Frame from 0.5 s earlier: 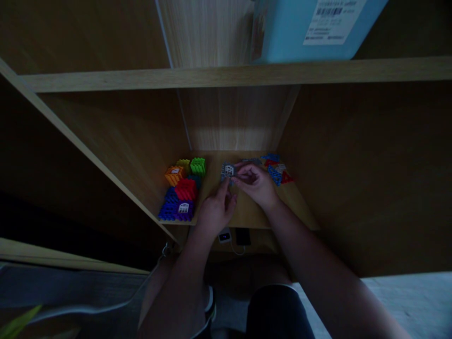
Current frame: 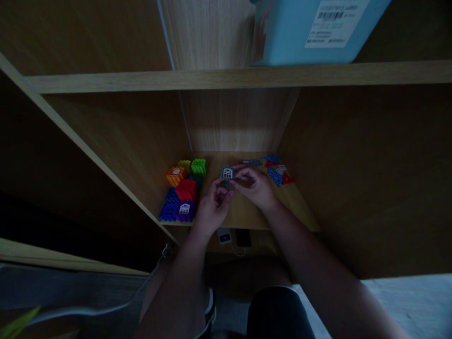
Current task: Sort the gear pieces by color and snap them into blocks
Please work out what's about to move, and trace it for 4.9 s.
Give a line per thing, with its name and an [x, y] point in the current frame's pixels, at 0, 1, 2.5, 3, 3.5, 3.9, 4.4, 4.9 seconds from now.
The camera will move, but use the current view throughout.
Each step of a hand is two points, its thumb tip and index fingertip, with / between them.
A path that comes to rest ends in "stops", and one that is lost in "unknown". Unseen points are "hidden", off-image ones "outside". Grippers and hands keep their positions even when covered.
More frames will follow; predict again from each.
left hand: [232, 194]/[225, 181] [233, 196]/[226, 176] [235, 198]/[229, 180] [235, 198]/[228, 180] [235, 197]/[226, 177] [232, 198]/[236, 195] [234, 199]/[236, 200] [233, 198]/[235, 201]
right hand: [231, 183]/[237, 180] [231, 180]/[237, 174] [228, 186]/[230, 173] [229, 185]/[231, 176] [232, 178]/[237, 168] [230, 175]/[235, 166] [232, 176]/[231, 170] [234, 178]/[232, 170]

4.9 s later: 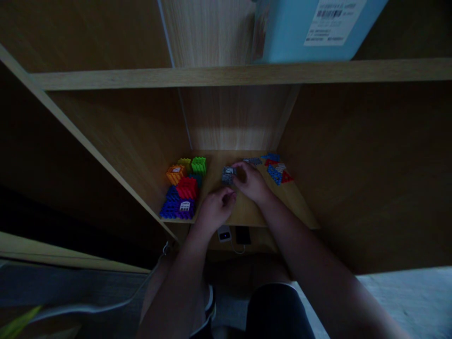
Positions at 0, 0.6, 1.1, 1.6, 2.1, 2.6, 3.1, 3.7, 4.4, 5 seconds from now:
gray tile with white window: hidden hidden hidden hidden [251, 170] [244, 162] [228, 180] [227, 172] [231, 169] [232, 169]
left hand: [233, 196]/[235, 199] [234, 196]/[235, 199] [234, 196]/[236, 199] [234, 196]/[235, 200] [233, 196]/[235, 201] [232, 193]/[233, 187] [228, 193]/[227, 175] [238, 200]/[227, 170] [235, 196]/[234, 202] [235, 196]/[234, 204]
right hand: [234, 176]/[232, 168] [234, 176]/[234, 168] [243, 167]/[241, 164] [243, 176]/[243, 165] [248, 174]/[257, 167] [242, 169]/[251, 160] [230, 187]/[228, 178] [229, 181]/[230, 172] [234, 174]/[239, 166] [235, 173]/[240, 166]

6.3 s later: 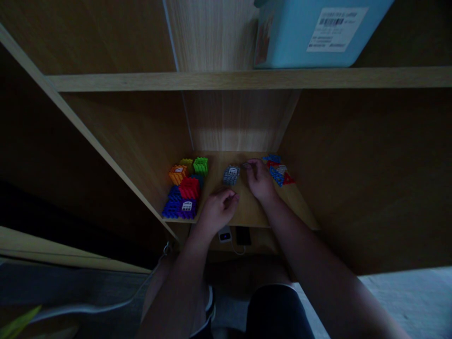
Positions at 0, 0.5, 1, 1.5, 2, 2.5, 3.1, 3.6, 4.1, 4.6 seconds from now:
gray tile with white window: [245, 166] [246, 173] [248, 173] [250, 167] [237, 167] [235, 169] stops
gray ridged square tile: [258, 162] [258, 162] [258, 162] [258, 162] [258, 162] [258, 162] [258, 162] [258, 162] [248, 171] [246, 172]
right hand: [248, 167]/[247, 164] [244, 177]/[247, 169] [249, 177]/[253, 170] [249, 170]/[256, 163] [238, 172]/[246, 164] [236, 175]/[243, 164] [239, 171]/[243, 163] [249, 176]/[250, 169] [250, 177]/[251, 170] [248, 176]/[251, 174]

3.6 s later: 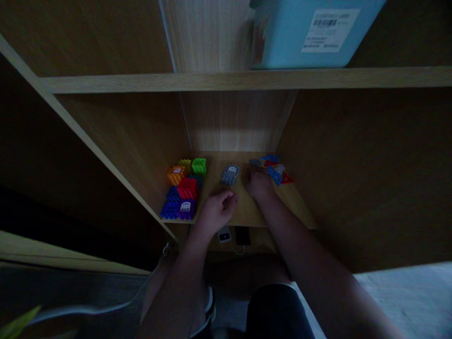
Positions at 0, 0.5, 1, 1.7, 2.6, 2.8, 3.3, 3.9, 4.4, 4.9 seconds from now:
gray ridged square tile: [255, 163] [246, 171] [245, 172] [242, 163] [230, 187] [227, 186] [229, 183] [233, 186] [242, 190] [239, 191]
left hand: [236, 197]/[234, 205] [235, 198]/[234, 205] [236, 197]/[234, 205] [234, 197]/[235, 197] [233, 197]/[228, 193] [235, 197]/[232, 195] [248, 216]/[250, 216] [254, 234]/[251, 246] [237, 196]/[236, 190] [234, 196]/[236, 193]
right hand: [247, 176]/[248, 169] [249, 177]/[249, 170] [247, 176]/[250, 174] [244, 169]/[253, 168] [233, 189]/[242, 186] [232, 190]/[241, 187] [235, 185]/[244, 184] [244, 189]/[242, 183] [256, 191]/[247, 180] [242, 186]/[241, 182]

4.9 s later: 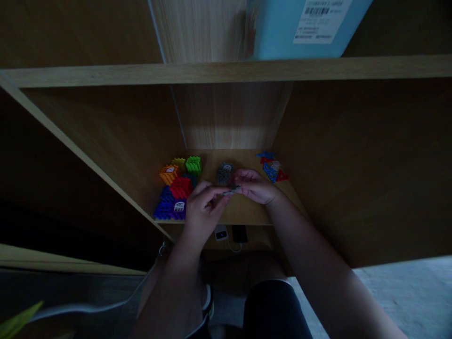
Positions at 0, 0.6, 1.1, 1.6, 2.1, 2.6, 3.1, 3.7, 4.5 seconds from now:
gray ridged square tile: [232, 190] [231, 193] [228, 193] [227, 192] [228, 193] [233, 163] [229, 167] stops
left hand: [228, 195]/[230, 192] [230, 195]/[234, 191] [227, 195]/[231, 190] [222, 192]/[228, 188] [220, 194]/[227, 188] [236, 199]/[230, 206] [238, 203]/[230, 210] stops
right hand: [237, 185]/[236, 181] [239, 180]/[229, 185] [238, 190]/[230, 183] [236, 191]/[229, 183] [236, 194]/[232, 185] [234, 168]/[243, 163] [229, 172]/[237, 166] [229, 173]/[236, 167] [224, 186]/[232, 162]

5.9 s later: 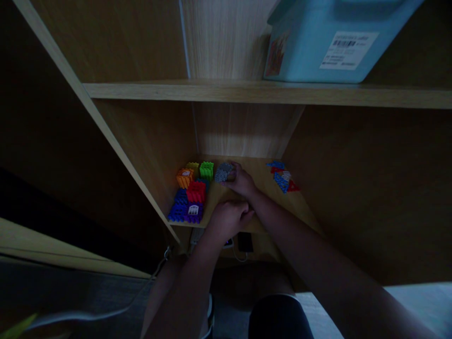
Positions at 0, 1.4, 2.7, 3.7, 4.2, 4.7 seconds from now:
blue triangle tiles: [276, 165] [277, 165] [249, 188] [240, 192] stops
left hand: [251, 214]/[244, 219] [249, 212]/[242, 219] [248, 207]/[248, 198] [231, 200]/[233, 188] [233, 199]/[234, 191] [231, 200]/[236, 198]
right hand: [223, 184]/[230, 162] [252, 164]/[265, 160] [256, 191]/[249, 184] [243, 194]/[245, 195] stops

